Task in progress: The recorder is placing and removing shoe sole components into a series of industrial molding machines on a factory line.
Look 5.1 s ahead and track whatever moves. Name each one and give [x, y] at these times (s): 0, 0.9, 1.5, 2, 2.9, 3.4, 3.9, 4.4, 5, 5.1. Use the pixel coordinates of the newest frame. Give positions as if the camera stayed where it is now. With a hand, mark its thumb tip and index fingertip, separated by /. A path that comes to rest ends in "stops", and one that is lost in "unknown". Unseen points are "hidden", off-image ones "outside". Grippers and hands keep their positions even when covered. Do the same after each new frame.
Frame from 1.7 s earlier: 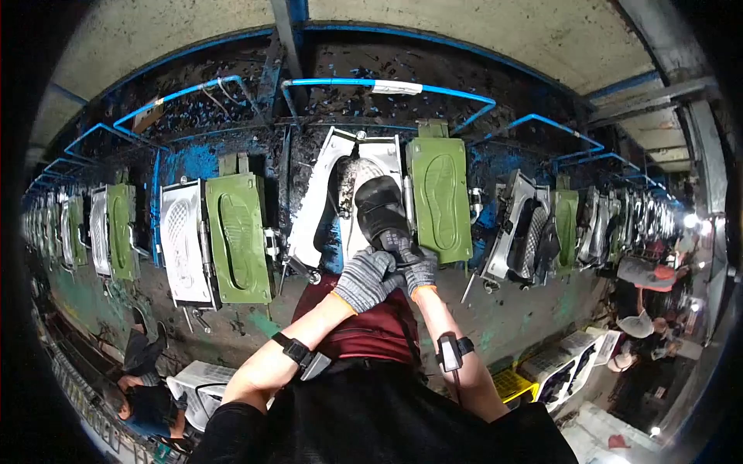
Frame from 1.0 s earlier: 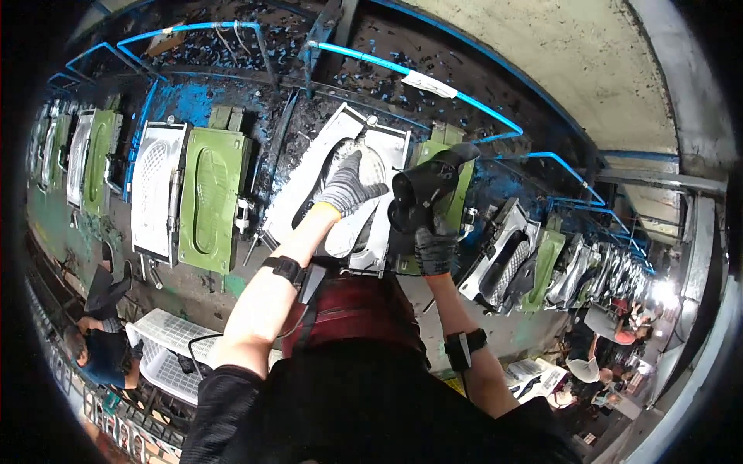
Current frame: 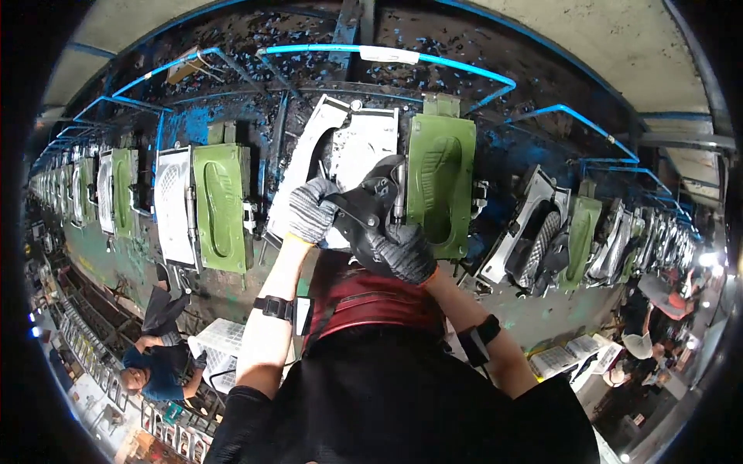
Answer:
black sandal upper: [371, 215] [337, 226] [339, 198] [344, 219] [348, 195] [343, 206] [355, 202] [356, 185] stops
silver foot-shaped last: [334, 226] [331, 230] [349, 201] [350, 193] hidden hidden hidden hidden hidden hidden
silver hinged mold frame half: [297, 168] [297, 168] [297, 168] [297, 168] [297, 168] [318, 177] [324, 184] stops
left hand: [333, 206]/[336, 188] [319, 221]/[312, 209] [336, 237]/[318, 200] [336, 197]/[318, 187] [331, 223]/[309, 196] [328, 263]/[305, 219] [373, 171]/[365, 141] [385, 186]/[374, 146] [385, 174]/[377, 146] [394, 190]/[379, 149]
right hand: [370, 238]/[373, 236] [314, 231]/[317, 223] [332, 245]/[340, 234] [355, 204]/[367, 202] [329, 183]/[328, 180] [343, 187]/[326, 163] [334, 278]/[347, 238] [338, 276]/[351, 237] [341, 281]/[349, 237] [342, 280]/[351, 237]

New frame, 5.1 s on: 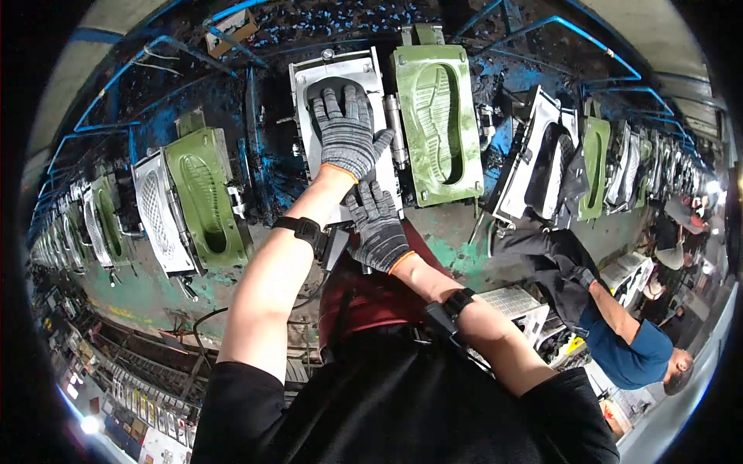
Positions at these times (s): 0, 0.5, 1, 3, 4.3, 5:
black sandal upper: [572, 183] [572, 183] [572, 183] [523, 181] [556, 159] [566, 160]
silver foot-shaped last: [555, 175] [555, 175] [555, 175] [512, 203] hidden hidden
silver hinged mold frame half: [524, 154] [524, 154] [524, 154] [524, 154] [524, 154] [552, 160]
left hand: [389, 134]/[363, 93] [385, 138]/[359, 93] [260, 113]/[273, 111] [500, 212]/[494, 189] [540, 189]/[546, 168] [545, 215]/[548, 197]
right hand: [353, 246]/[353, 195] [362, 263]/[360, 246] [363, 258]/[362, 228] [524, 216]/[520, 216] [539, 166]/[532, 161] [556, 214]/[560, 194]

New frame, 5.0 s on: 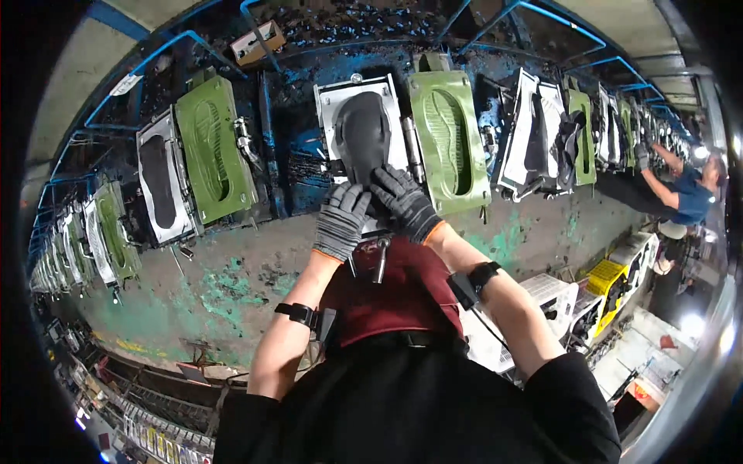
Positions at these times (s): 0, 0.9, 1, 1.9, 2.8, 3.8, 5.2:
black sandal upper: [363, 139] [395, 145] [389, 148] [449, 132] stops
black sandal upper: [569, 145] [569, 145] [569, 145] [569, 145] [578, 150] [556, 128] [543, 158]
silver foot-shaped last: [551, 133] [551, 133] [551, 133] [551, 133] [558, 136] [543, 169] hidden
silver hinged mold frame half: [331, 145] [455, 127] stops
left hand: [364, 215]/[361, 192] [392, 142]/[383, 106] [393, 152]/[381, 112] [325, 110]/[317, 104] [562, 188]/[563, 175] [529, 168]/[515, 149] [522, 146]/[505, 139]
right hand: [383, 212]/[373, 184] [372, 247]/[377, 202] [372, 245]/[376, 204] [384, 267]/[383, 248] [560, 194]/[564, 191] [545, 173]/[540, 166] [540, 158]/[539, 158]

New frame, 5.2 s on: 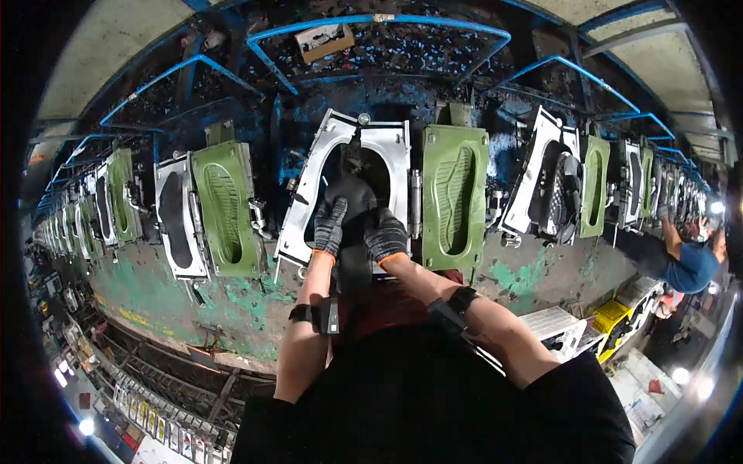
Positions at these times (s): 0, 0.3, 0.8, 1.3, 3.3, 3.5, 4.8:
black sandal upper: [353, 226] [364, 205] [368, 200] [372, 215] [390, 208] stops
black sandal upper: [569, 191] [569, 191] [569, 191] [569, 191] [569, 191] [569, 191] [514, 209]
silver foot-shaped last: [555, 195] [555, 195] [555, 195] [555, 195] [555, 195] [555, 195] [528, 231]
silver hinged mold frame half: [305, 188] [305, 188] [305, 188] [304, 193] [365, 212] stops
left hand: [350, 203]/[339, 191] [348, 170]/[339, 159] [368, 215]/[359, 203] [324, 295]/[286, 244] [293, 199]/[293, 204] [424, 206]/[413, 189] [525, 184]/[512, 182]
right hand: [379, 219]/[386, 216] [382, 206]/[384, 200] [362, 200]/[354, 188] [363, 219]/[347, 191] [390, 305]/[372, 286] [467, 276]/[468, 269] [496, 249]/[492, 241]

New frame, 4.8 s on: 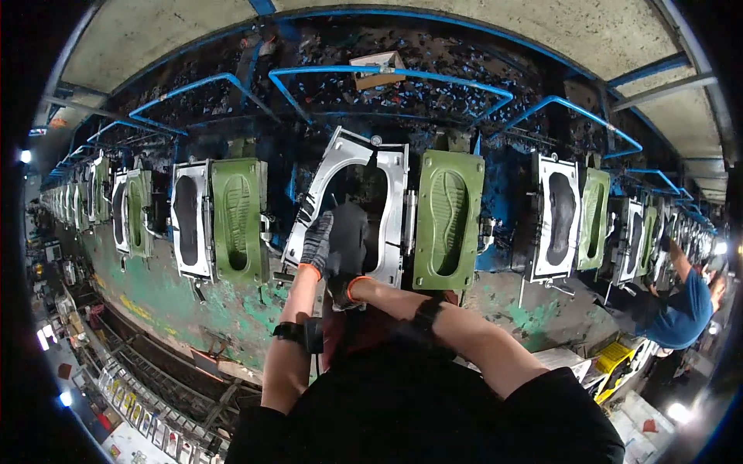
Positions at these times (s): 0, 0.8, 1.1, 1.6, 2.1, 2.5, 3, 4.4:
black sandal upper: [347, 240] [372, 214] [389, 208] [381, 217] [377, 214] [376, 218] [367, 210] [377, 221]
silver hinged mold frame half: [313, 195] [313, 195] [313, 195] [334, 201] [349, 216] stops
left hand: [335, 211]/[334, 208] [361, 223]/[357, 213] [345, 255]/[333, 222] [329, 291]/[307, 241] [368, 193]/[353, 171] [402, 202]/[405, 173] [362, 230]/[324, 204] [404, 197]/[403, 169]
right hand: [329, 280]/[330, 271] [382, 228]/[389, 225] [347, 207]/[344, 200] [369, 222]/[365, 205] [347, 274]/[377, 236] [369, 290]/[379, 261] [354, 294]/[359, 286] [361, 313]/[377, 271]

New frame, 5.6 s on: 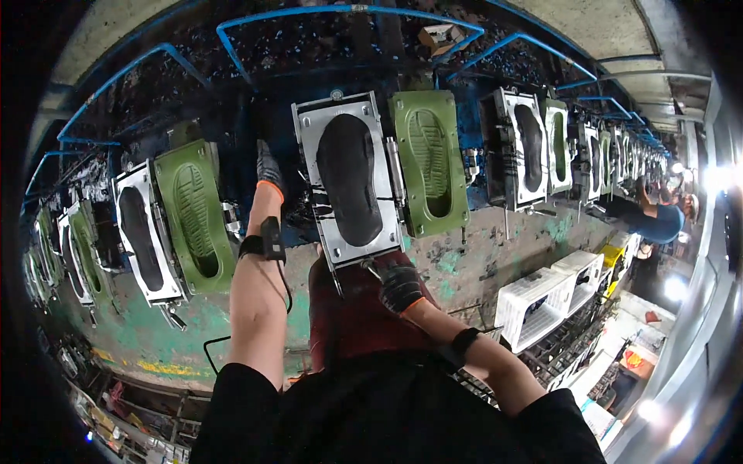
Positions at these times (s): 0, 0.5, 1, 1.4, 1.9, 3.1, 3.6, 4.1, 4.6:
left hand: [261, 146]/[255, 140] [338, 169]/[319, 145] [376, 193]/[362, 177] [529, 227]/[523, 227] [570, 252]/[568, 249] [622, 216]/[620, 214] [636, 182]/[637, 178] [639, 181]/[638, 175] [631, 178]/[629, 171]
right hand: [366, 287]/[355, 266] [366, 281]/[355, 267] [503, 287]/[501, 287] [529, 296]/[524, 299] [566, 304]/[561, 304] [614, 249]/[613, 250] [629, 202]/[628, 203] [637, 182]/[636, 184] [636, 167]/[634, 164]

